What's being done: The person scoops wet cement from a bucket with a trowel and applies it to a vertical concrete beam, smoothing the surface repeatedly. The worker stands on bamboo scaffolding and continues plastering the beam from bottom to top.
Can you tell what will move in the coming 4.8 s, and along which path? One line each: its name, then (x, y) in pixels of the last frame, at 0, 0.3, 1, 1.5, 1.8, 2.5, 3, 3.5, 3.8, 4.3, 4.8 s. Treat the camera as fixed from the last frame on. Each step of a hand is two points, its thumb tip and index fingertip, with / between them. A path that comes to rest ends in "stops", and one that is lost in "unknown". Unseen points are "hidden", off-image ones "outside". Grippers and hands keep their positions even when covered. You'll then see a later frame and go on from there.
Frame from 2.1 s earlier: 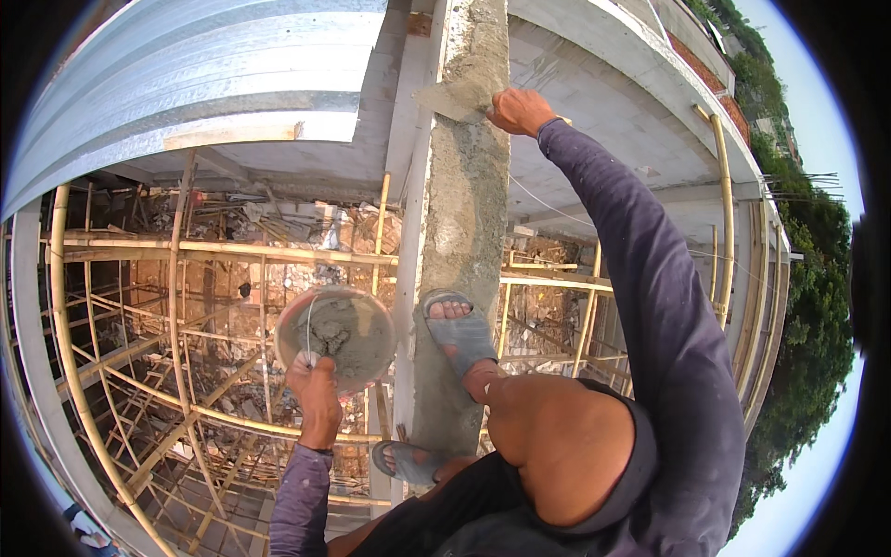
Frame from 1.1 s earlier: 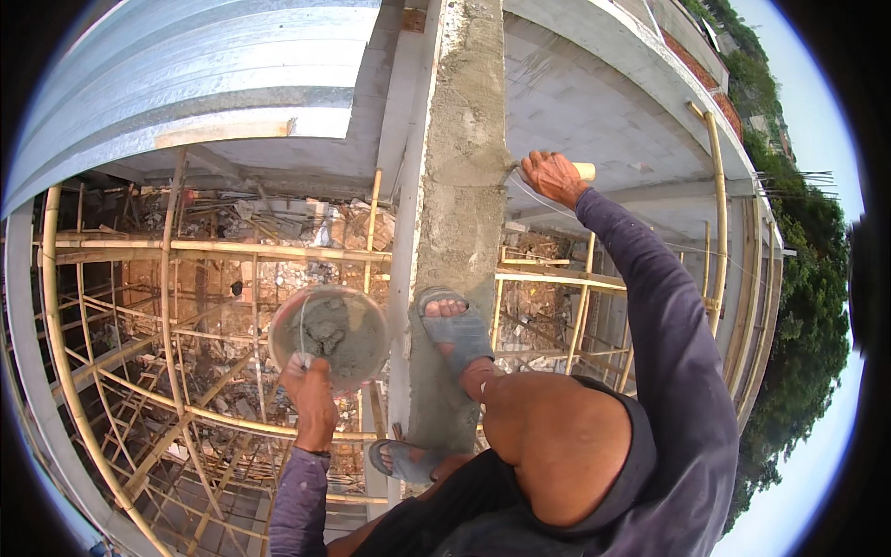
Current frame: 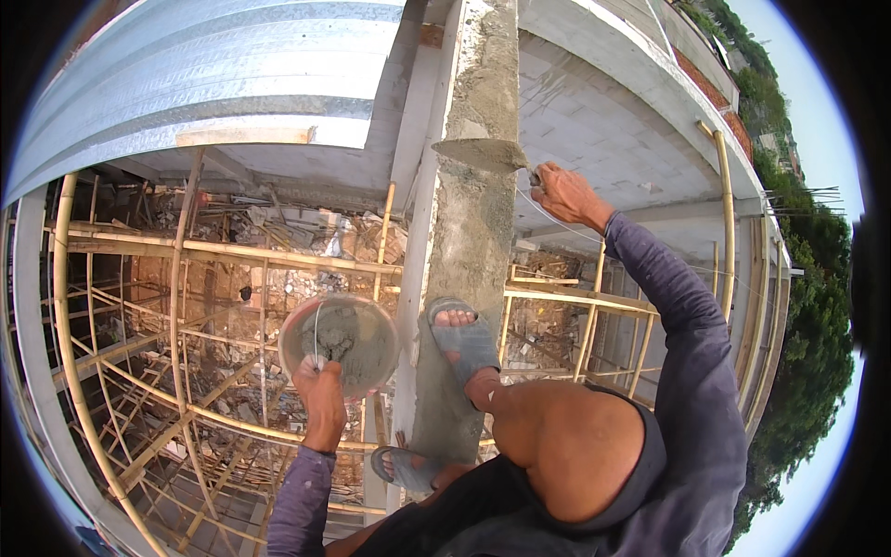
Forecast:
orange cement bucket with wire handle: (338, 347) (342, 346) (343, 342) (342, 337) (351, 332) (329, 345) (331, 348) (338, 341) (337, 345) (337, 349) (326, 345)
steel trowel with wooden handle: (507, 160) (476, 136) (482, 288) (494, 143) (507, 140) (517, 301) (514, 199) (514, 237) (502, 245) (567, 215) (510, 221)
left hand: (334, 364)/(330, 369) (335, 366)/(332, 372) (336, 364)/(334, 367) (332, 358)/(328, 363) (338, 352)/(334, 357) (324, 361)/(317, 364) (325, 364)/(322, 366) (327, 361)/(326, 363) (329, 364)/(328, 368) (328, 363)/(325, 371) (312, 364)/(308, 369)
right hand: (531, 190)/(545, 180) (497, 145)/(515, 141) (504, 301)/(518, 307) (510, 148)/(523, 151) (519, 154)/(521, 164) (546, 301)/(550, 298) (538, 204)/(541, 211) (537, 233)/(551, 236) (525, 243)/(540, 245) (566, 236)/(577, 247) (528, 240)/(545, 247)

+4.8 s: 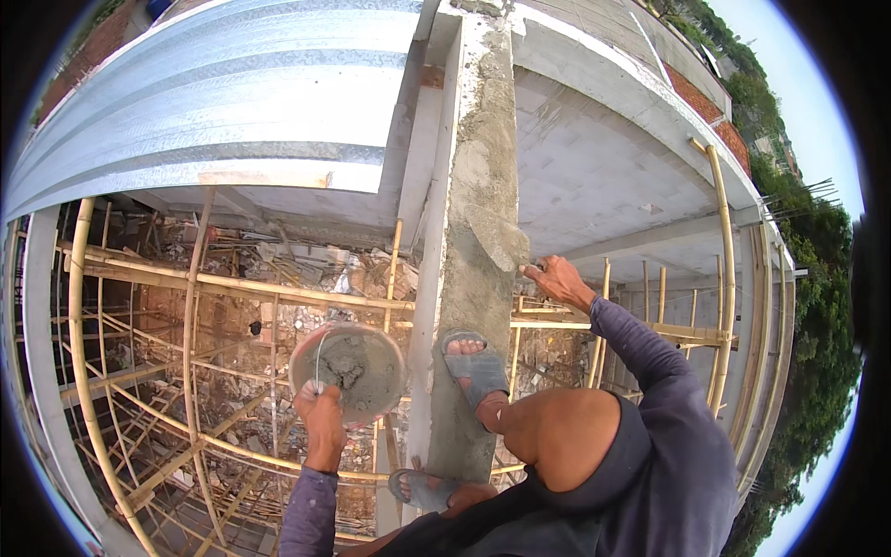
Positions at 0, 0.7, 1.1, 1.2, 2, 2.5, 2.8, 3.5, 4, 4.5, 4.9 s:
orange cement bucket with wire handle: (348, 373) (257, 485) hidden hidden hidden hidden hidden hidden hidden hidden hidden
steel trowel with wooden handle: (512, 256) (680, 266) (743, 260) (750, 256) (792, 186) (808, 233) (815, 229) (808, 261) (806, 274) (748, 140) (703, 16)
left hand: (335, 390)/(332, 394) (249, 547)/outside unknown
right hand: (529, 274)/(545, 279) (702, 305)/(705, 287) (761, 295)/(756, 288) (768, 294)/(765, 285) (808, 219)/(799, 216) (822, 270)/(813, 269) (826, 268)/(819, 261) (822, 296)/(811, 294) (817, 306)/(808, 304) (772, 171)/(766, 168) (733, 36)/(729, 39)

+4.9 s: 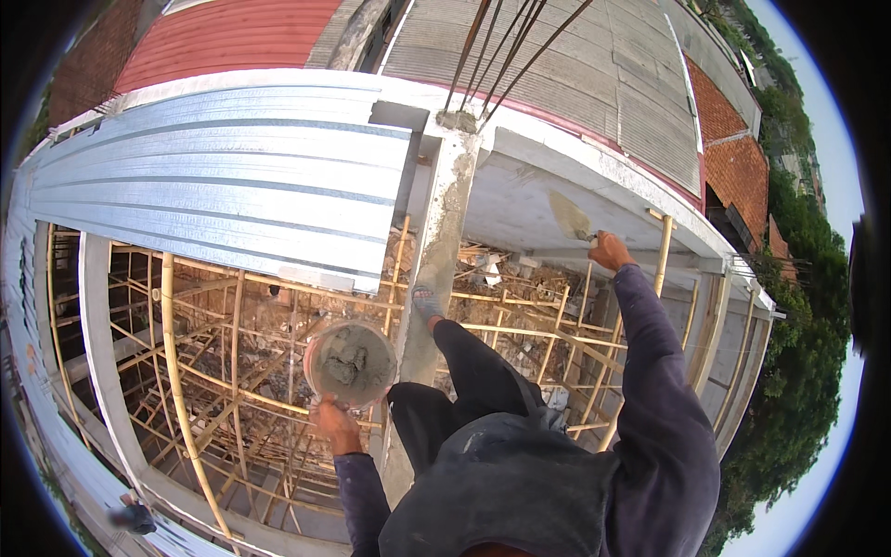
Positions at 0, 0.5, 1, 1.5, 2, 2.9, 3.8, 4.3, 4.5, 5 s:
orange cement bucket with wire handle: (349, 363) (345, 307) (347, 261) (355, 250) (360, 250) (352, 254) (364, 248) stops
steel trowel with wooden handle: (579, 227) (523, 243) (472, 254) (464, 218) (490, 187) (472, 223) (381, 221) (387, 228) (380, 261) (398, 257)
left hand: (329, 393)/(327, 392) (333, 324)/(334, 327) (330, 268)/(331, 276) (332, 247)/(329, 254) (326, 251)/(325, 257) (309, 258)/(312, 259) (337, 244)/(334, 249) (344, 243)/(343, 252) (343, 243)/(342, 249) (335, 247)/(338, 246)
right hand: (590, 252)/(598, 243) (536, 256)/(548, 244) (486, 267)/(494, 254) (480, 226)/(487, 221) (486, 197)/(496, 197) (472, 235)/(483, 235) (396, 231)/(398, 226) (399, 246)/(398, 237) (389, 270)/(396, 268) (410, 271)/(408, 272)

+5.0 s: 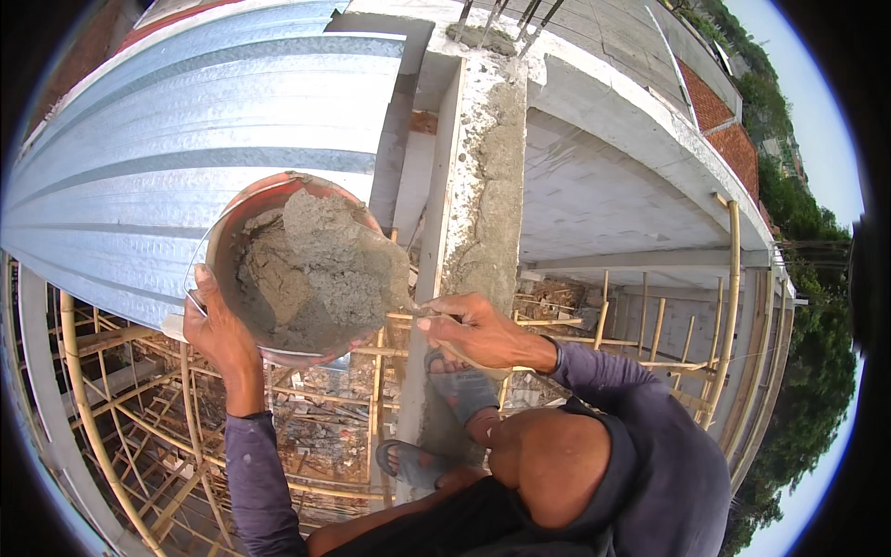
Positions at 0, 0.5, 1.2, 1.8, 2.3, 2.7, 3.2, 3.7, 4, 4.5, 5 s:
steel trowel with wooden handle: (390, 285) (500, 248) (517, 300) (491, 221) (529, 249) (459, 237) (393, 312) (524, 235) (519, 281) (519, 214) (507, 289)
left hand: (202, 267)/(224, 265) (205, 265)/(227, 270) (200, 267)/(221, 274) (203, 270)/(222, 277) (206, 266)/(224, 279) (241, 263)/(243, 290) (249, 261)/(253, 291) (226, 265)/(233, 291) (221, 268)/(227, 293) stops
right hand: (430, 326)/(421, 323) (488, 275)/(504, 264) (535, 310)/(543, 311) (508, 235)/(523, 230) (540, 261)/(552, 269) (504, 255)/(513, 244) (428, 318)/(444, 301) (542, 242)/(549, 228) (543, 292)/(553, 282) (539, 227)/(552, 226) (531, 304)/(545, 305)

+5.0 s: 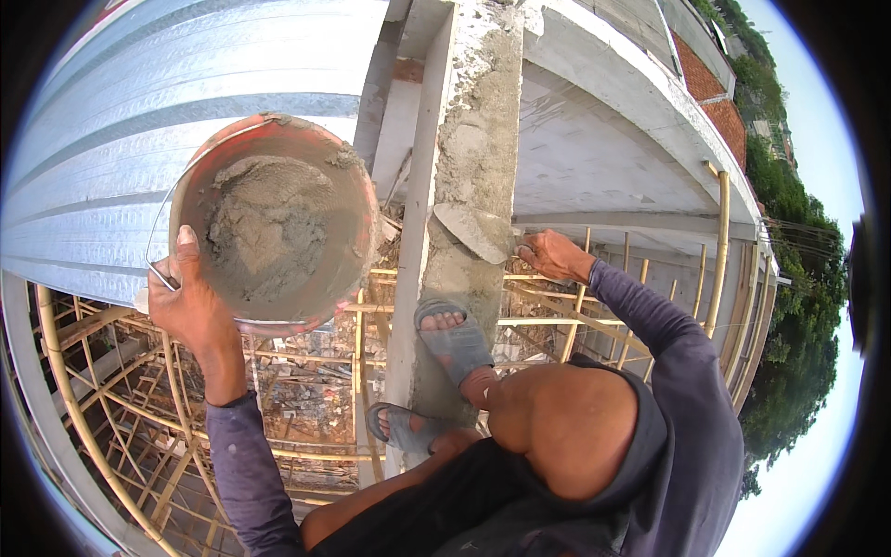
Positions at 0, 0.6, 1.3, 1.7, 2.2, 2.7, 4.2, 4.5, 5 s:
steel trowel with wooden handle: (496, 241) (499, 169) (549, 159) (521, 187) (453, 279) (494, 263) (498, 206) (500, 125) (502, 297)
right hand: (522, 257)/(536, 258) (517, 177)/(530, 178) (556, 178)/(569, 184) (539, 196)/(553, 202) (469, 283)/(491, 281) (500, 264)/(514, 274) (515, 213)/(527, 210) (507, 141)/(521, 147) (523, 304)/(533, 299)

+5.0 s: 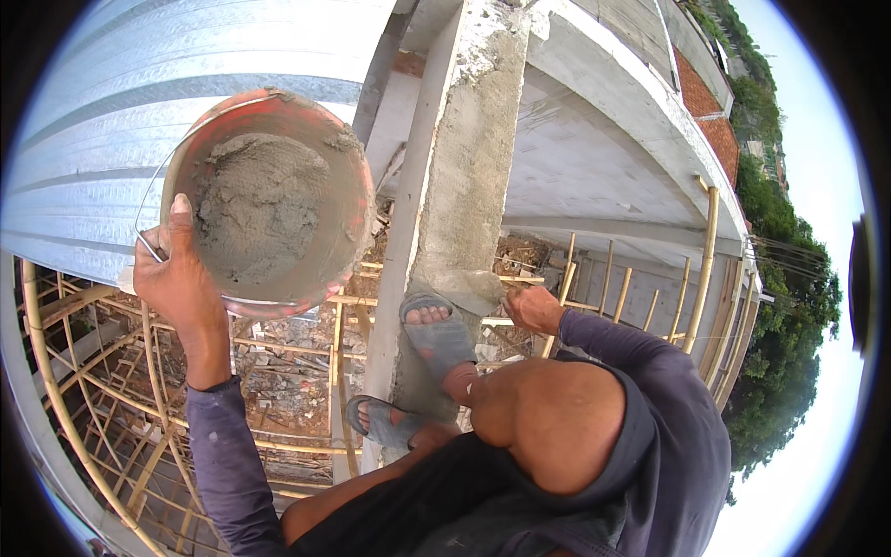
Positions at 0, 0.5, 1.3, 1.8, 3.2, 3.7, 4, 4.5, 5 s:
orange cement bucket with wire handle: (267, 205) (293, 203) (285, 194) (278, 195) (271, 195) (292, 184) (275, 191) (275, 191) (268, 200)
steel trowel with wooden handle: (489, 297) (413, 155) (352, 221) (556, 67) (487, 147) (522, 71) (500, 106) (516, 88) (489, 55)
left hand: (182, 196)/(186, 222) (220, 199)/(214, 227) (185, 185)/(202, 207) (177, 189)/(194, 213) (177, 189)/(193, 202) (181, 182)/(196, 196) (176, 188)/(188, 199) (180, 190)/(190, 209) (169, 208)/(180, 224)
right hand: (509, 305)/(519, 301) (463, 212)/(468, 194) (381, 259)/(381, 248) (543, 102)/(533, 101) (503, 165)/(509, 167) (519, 94)/(522, 97) (511, 137)/(516, 136) (527, 102)/(542, 113) (507, 58)/(518, 59)

